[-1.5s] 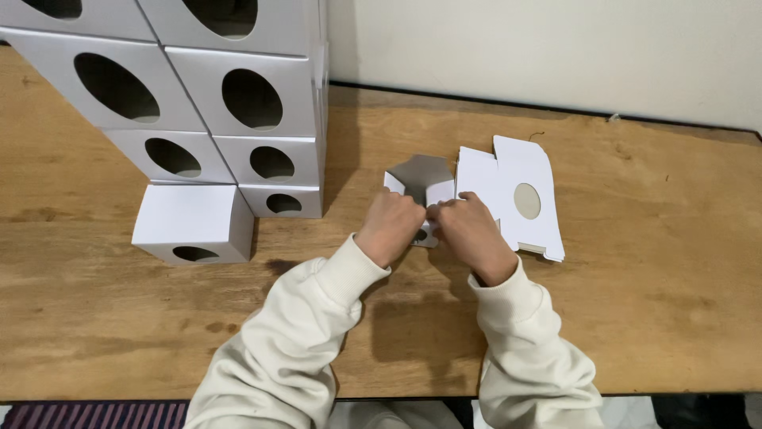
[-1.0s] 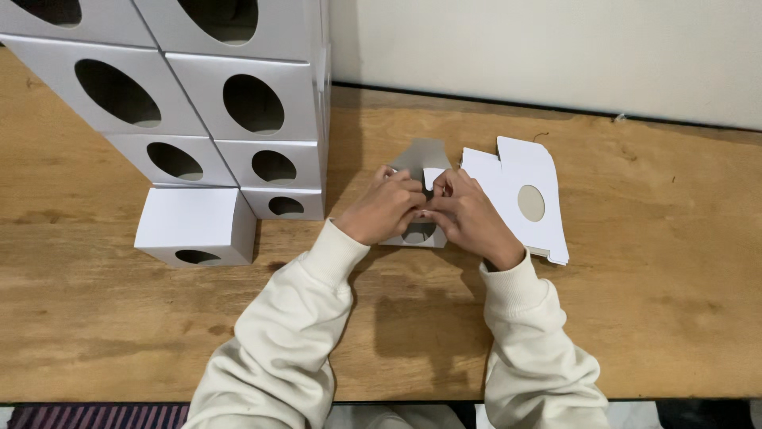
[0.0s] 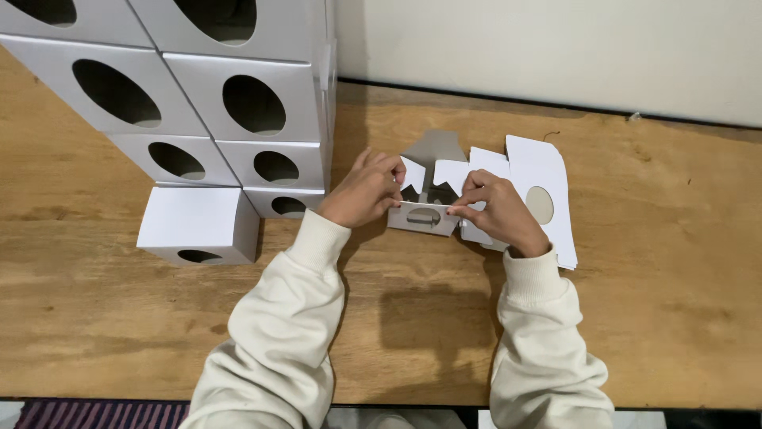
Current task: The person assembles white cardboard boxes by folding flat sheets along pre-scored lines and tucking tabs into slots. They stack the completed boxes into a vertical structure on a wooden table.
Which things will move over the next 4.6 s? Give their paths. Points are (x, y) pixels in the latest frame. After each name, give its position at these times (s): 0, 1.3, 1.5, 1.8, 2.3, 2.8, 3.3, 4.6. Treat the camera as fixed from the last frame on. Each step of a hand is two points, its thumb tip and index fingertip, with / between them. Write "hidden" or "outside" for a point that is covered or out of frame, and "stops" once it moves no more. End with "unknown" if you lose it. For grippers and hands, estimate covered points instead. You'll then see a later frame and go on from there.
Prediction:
white cardboard box with oval window: (426, 200) (421, 184) (411, 184) (402, 183) (421, 189) (425, 189) (430, 186) (410, 185)
left hand: (397, 205)/(394, 206) (410, 178)/(401, 189) (406, 172)/(395, 188) (399, 172)/(388, 188) (410, 174)/(397, 193) (413, 180)/(400, 196) (418, 183)/(410, 184) (417, 199)/(418, 193)
right hand: (450, 211)/(453, 213) (424, 204)/(449, 163) (412, 208)/(436, 163) (431, 202)/(434, 157) (423, 190)/(446, 157) (422, 187)/(453, 160) (464, 167)/(453, 152) (420, 197)/(415, 189)

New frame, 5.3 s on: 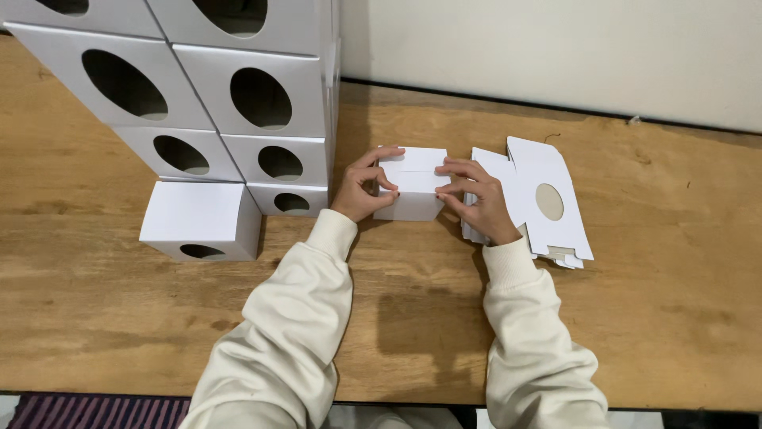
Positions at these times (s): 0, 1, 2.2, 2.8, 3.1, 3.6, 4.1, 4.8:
white cardboard box with oval window: (411, 182) (415, 184) (426, 201) (421, 201) (422, 202) (414, 184) stops
left hand: (400, 193)/(396, 190) (373, 155)/(370, 134) (409, 196)/(421, 194) (399, 178)/(404, 159) (427, 219)/(430, 183) (417, 201)/(415, 192) (416, 196)/(413, 192) (392, 192)/(401, 193)
right hand: (436, 193)/(435, 191) (485, 155)/(480, 142) (468, 172)/(472, 202) (445, 180)/(438, 166) (438, 197)/(440, 163) (419, 200)/(418, 190) (420, 197)/(422, 193) (443, 199)/(449, 194)

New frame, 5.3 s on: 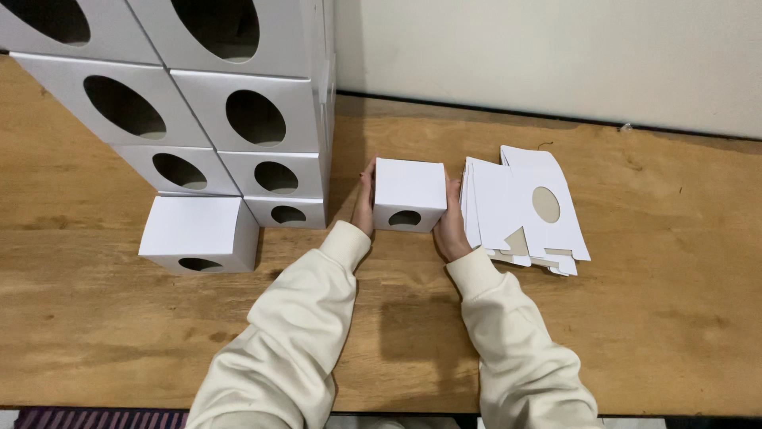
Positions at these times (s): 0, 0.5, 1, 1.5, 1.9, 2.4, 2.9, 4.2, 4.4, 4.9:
white cardboard box with oval window: (410, 193) (463, 205) (161, 205) (146, 208) (172, 192) (166, 191) (172, 186) (155, 190) stops
white cardboard box blank with oval window: (527, 204) (527, 204) (527, 204) (527, 204) (527, 204) (527, 204) (527, 204) (527, 204) (527, 204) (504, 173)
left hand: (361, 170)/(377, 153) (402, 243)/(382, 122) (15, 218)/(80, 149) (30, 205)/(124, 167) (67, 206)/(147, 188) (74, 199)/(146, 210) (99, 202)/(153, 212) (218, 318)/(256, 202) (444, 193)/(451, 168) (488, 201)/(472, 167)
right hand: (459, 173)/(435, 156) (576, 215)/(522, 119) (264, 209)/(253, 155) (209, 227)/(213, 177) (231, 235)/(245, 195) (207, 240)/(235, 199) (203, 239)/(236, 197) (380, 216)/(390, 182) (477, 181)/(483, 165) (544, 194)/(558, 195)

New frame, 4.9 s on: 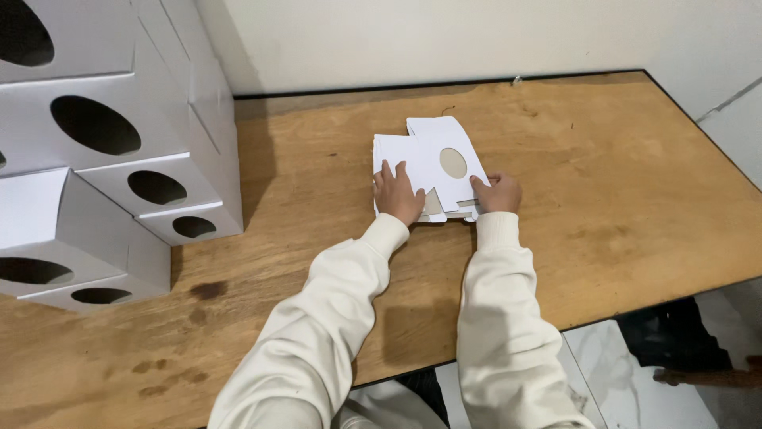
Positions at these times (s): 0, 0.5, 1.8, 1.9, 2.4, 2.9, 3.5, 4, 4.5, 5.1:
white cardboard box blank with oval window: (431, 164) (441, 142) (400, 170) (398, 174) (409, 138) (401, 157) (397, 129) (385, 153) (371, 143) (378, 151)
left hand: (421, 192)/(401, 164) (405, 151)/(396, 144) (366, 247)/(388, 123) (371, 244)/(390, 130) (367, 143)/(360, 165) (323, 213)/(370, 154) (394, 207)/(356, 96) (388, 206)/(375, 112) (372, 185)/(355, 103) (377, 192)/(363, 116)
right hand: (473, 179)/(486, 178) (503, 157)/(512, 152) (432, 264)/(367, 187) (426, 274)/(364, 188) (468, 110)/(456, 130) (476, 115)/(435, 154) (503, 115)/(501, 113) (406, 153)/(417, 114) (367, 167)/(362, 176) (374, 168)/(392, 199)

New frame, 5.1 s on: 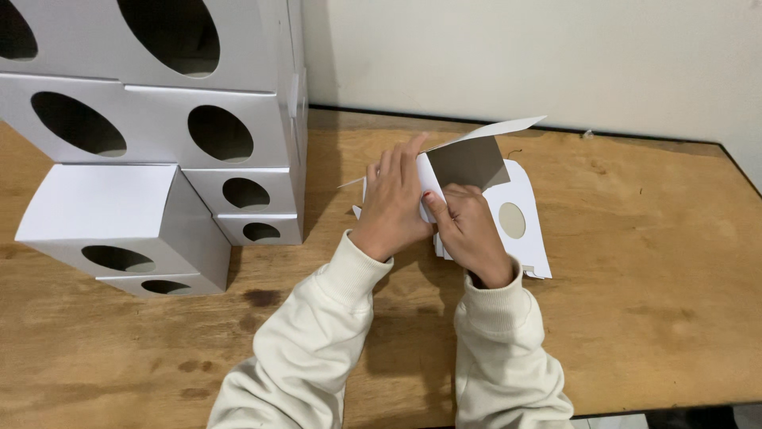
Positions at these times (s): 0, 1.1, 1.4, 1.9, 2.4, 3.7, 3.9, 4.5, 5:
white cardboard box blank with oval window: (441, 176) (447, 200) (450, 203) (438, 174) (451, 167) (444, 193) (442, 193) (445, 191) (434, 187)
left hand: (428, 216)/(428, 136) (440, 243)/(455, 171) (441, 245)/(452, 179) (434, 219)/(417, 148) (436, 230)/(418, 139) (449, 196)/(432, 155) (451, 202)/(435, 156) (454, 225)/(438, 160) (448, 198)/(434, 157)
right hand: (430, 192)/(443, 226) (455, 182)/(454, 212) (457, 174)/(459, 207) (432, 191)/(432, 212) (519, 167)/(516, 161) (446, 219)/(457, 164) (436, 238)/(451, 160) (439, 233)/(463, 146) (444, 191)/(451, 150)

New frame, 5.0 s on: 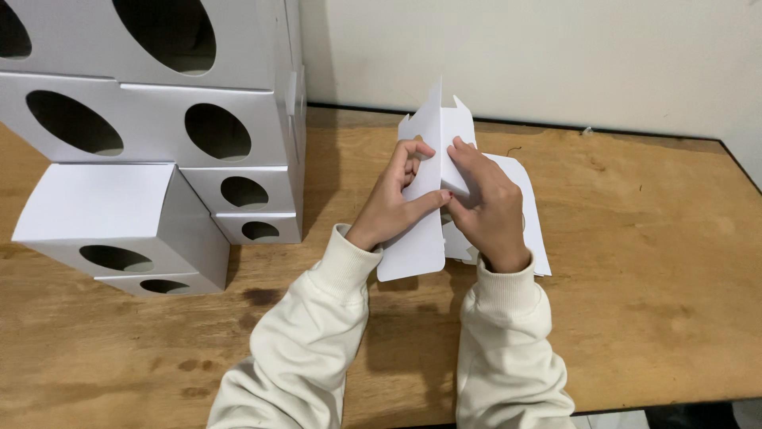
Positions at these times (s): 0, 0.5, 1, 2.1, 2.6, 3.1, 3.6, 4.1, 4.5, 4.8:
white cardboard box blank with oval window: (431, 185) (425, 211) (433, 212) (417, 194) (411, 179) (407, 172) (422, 189) (430, 211) (424, 219) (429, 236)
left hand: (445, 195)/(431, 155) (427, 167)/(421, 158) (431, 170)/(423, 164) (397, 151)/(399, 148) (436, 204)/(411, 146) (433, 221)/(430, 148) (426, 236)/(454, 165) (438, 239)/(437, 199) (428, 229)/(430, 209) (433, 220)/(436, 215)
right hand: (441, 189)/(448, 147) (439, 175)/(446, 175) (438, 175)/(441, 166) (465, 188)/(464, 197) (485, 161)/(477, 162) (463, 201)/(467, 169) (437, 230)/(432, 195) (446, 232)/(459, 206) (443, 234)/(437, 206) (449, 224)/(438, 205)

